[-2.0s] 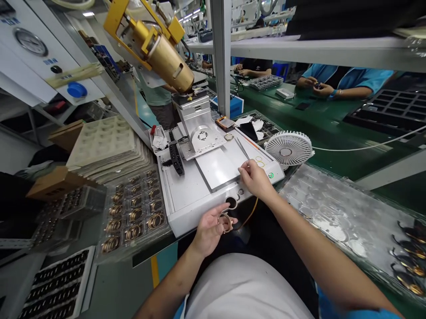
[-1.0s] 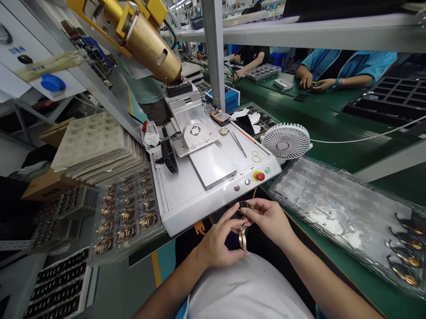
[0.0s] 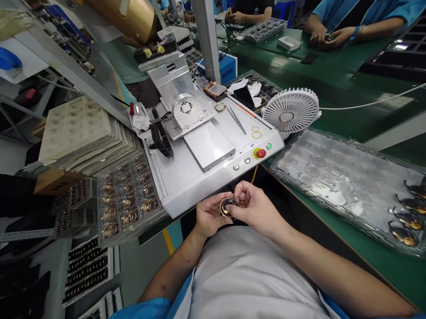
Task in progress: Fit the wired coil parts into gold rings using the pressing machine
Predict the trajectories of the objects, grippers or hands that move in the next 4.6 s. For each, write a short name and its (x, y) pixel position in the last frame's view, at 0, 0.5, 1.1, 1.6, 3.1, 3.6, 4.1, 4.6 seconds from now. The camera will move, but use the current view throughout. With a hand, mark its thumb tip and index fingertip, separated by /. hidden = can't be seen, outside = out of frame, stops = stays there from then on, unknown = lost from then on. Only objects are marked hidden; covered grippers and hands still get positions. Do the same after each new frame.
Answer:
gold ring: (228, 207) (229, 207) (225, 204) (221, 201) hidden hidden hidden hidden
black wired coil part: (229, 206) (230, 206) (225, 204) (220, 201) hidden hidden hidden hidden
gold ring: hidden hidden hidden hidden (173, 62) (173, 62) (173, 62) (159, 47)
gold ring: hidden hidden hidden hidden hidden hidden (120, 181) (152, 87)
left hand: (233, 222)/(222, 196) (234, 221)/(223, 196) (229, 215)/(220, 195) (231, 212)/(217, 185) (246, 205)/(245, 200) (115, 190)/(118, 189) (112, 182)/(117, 189) (134, 72)/(133, 93)
right hand: (227, 208)/(237, 199) (226, 207)/(237, 198) (218, 203)/(232, 204) (228, 147)/(240, 156) unknown

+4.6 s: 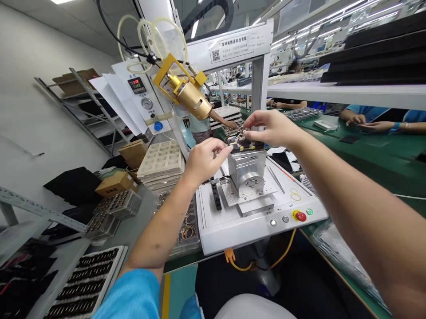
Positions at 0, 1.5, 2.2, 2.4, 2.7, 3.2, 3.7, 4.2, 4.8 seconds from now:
gold ring: (242, 136) (294, 262) (277, 261) (281, 265) (276, 264) (299, 285) (268, 261) (261, 262) (280, 279)
black wired coil part: hidden hidden outside outside outside (308, 252) (278, 241) (256, 228) (281, 238)
gold ring: (226, 148) (239, 139) hidden hidden hidden hidden hidden hidden hidden
left hand: (232, 148)/(224, 155) (282, 268)/(281, 249) (278, 266)/(277, 251) (282, 269)/(281, 255) (278, 267)/(277, 255) (301, 308)/(301, 258) (269, 269)/(273, 244) (268, 278)/(256, 233) (285, 297)/(283, 252)
right hand: (242, 138)/(245, 132) (292, 269)/(291, 240) outside outside outside (305, 251)/(295, 239) (284, 234)/(280, 240) (272, 212)/(275, 209) (277, 240)/(274, 239)

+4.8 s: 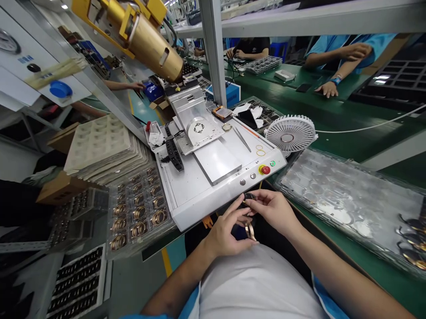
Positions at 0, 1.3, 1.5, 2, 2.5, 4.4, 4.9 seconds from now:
gold ring: (250, 231) (239, 220) (240, 221) (238, 221) (230, 210) hidden hidden
black wired coil part: (248, 198) (240, 219) (241, 220) (239, 219) (232, 209) hidden hidden
left hand: (255, 243)/(251, 208) (243, 236)/(232, 209) (243, 237)/(233, 209) (242, 235)/(232, 212) (236, 218)/(226, 197) (255, 219)/(252, 214) (152, 217)/(149, 209)
right hand: (245, 201)/(243, 199) (239, 222)/(245, 212) (238, 223)/(245, 211) (232, 220)/(246, 223) (235, 159)/(245, 164) unknown

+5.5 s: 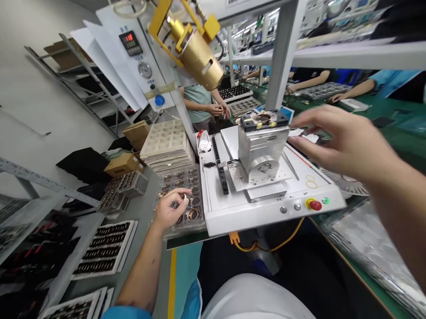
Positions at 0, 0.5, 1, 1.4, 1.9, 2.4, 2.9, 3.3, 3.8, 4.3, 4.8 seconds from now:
gold ring: (262, 118) (259, 116) (345, 133) (322, 218) (319, 218) (296, 249) (291, 249) (289, 253) (293, 267) (272, 247) (288, 268)
black wired coil part: hidden hidden hidden hidden hidden outside outside outside (341, 244) (305, 230) (293, 218)
gold ring: (186, 196) (234, 124) (268, 118) (263, 118) (258, 116) hidden hidden hidden hidden hidden hidden
left hand: (186, 199)/(182, 208) (238, 123)/(229, 135) (280, 111)/(268, 126) (284, 139)/(271, 121) (275, 226)/(275, 217) (295, 255)/(292, 236) (290, 254)/(286, 239) (294, 262)/(291, 245) (293, 283)/(296, 237) (272, 253)/(276, 226) (294, 293)/(280, 229)
right hand: (291, 142)/(288, 135) (261, 121)/(260, 115) (338, 138)/(347, 126) (323, 216)/(323, 197) (312, 219)/(316, 200) (285, 266)/(293, 237) outside outside (309, 239)/(300, 236) (285, 191)/(290, 193) (282, 227)/(277, 219)

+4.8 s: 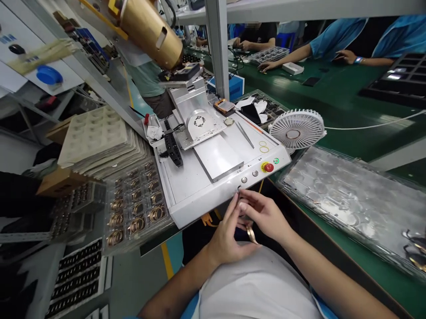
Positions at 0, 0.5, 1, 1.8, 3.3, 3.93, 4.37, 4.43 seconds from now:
gold ring: (251, 234) (256, 235) (253, 234) (242, 224) (233, 213) (234, 210) (329, 205) (385, 214)
black wired coil part: (240, 195) (264, 200) (267, 205) (259, 223) (238, 219) (241, 213) (361, 208) (415, 218)
left hand: (259, 251)/(241, 201) (261, 254)/(256, 212) (258, 249)/(252, 210) (247, 242)/(235, 213) (242, 225)/(229, 198) (242, 219)/(230, 195) (248, 221)/(243, 200) (245, 216)/(241, 198)
right hand: (241, 200)/(238, 193) (253, 203)/(251, 200) (254, 203)/(259, 208) (242, 225)/(252, 219) (236, 162)/(247, 168) (234, 211)/(245, 214) (329, 206)/(330, 212) (385, 215)/(380, 222)

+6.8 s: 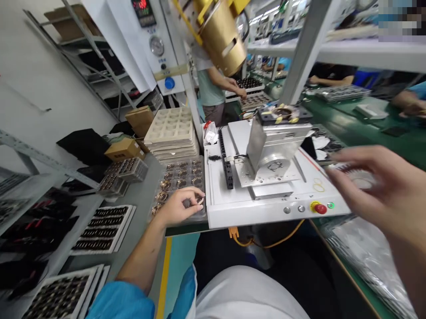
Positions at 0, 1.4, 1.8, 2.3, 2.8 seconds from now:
gold ring: (283, 112) (345, 218) (338, 225) (322, 221) (314, 223)
gold ring: (200, 201) (284, 108) (286, 107) (291, 108) (291, 108)
left hand: (202, 204)/(193, 209) (289, 111)/(280, 118) (286, 112)/(285, 116) (291, 137)/(286, 114) (283, 246)/(276, 241)
right hand: (327, 170)/(328, 163) (347, 221)/(348, 212) (344, 226)/(337, 219) (324, 218)/(325, 208) (311, 222)/(323, 202)

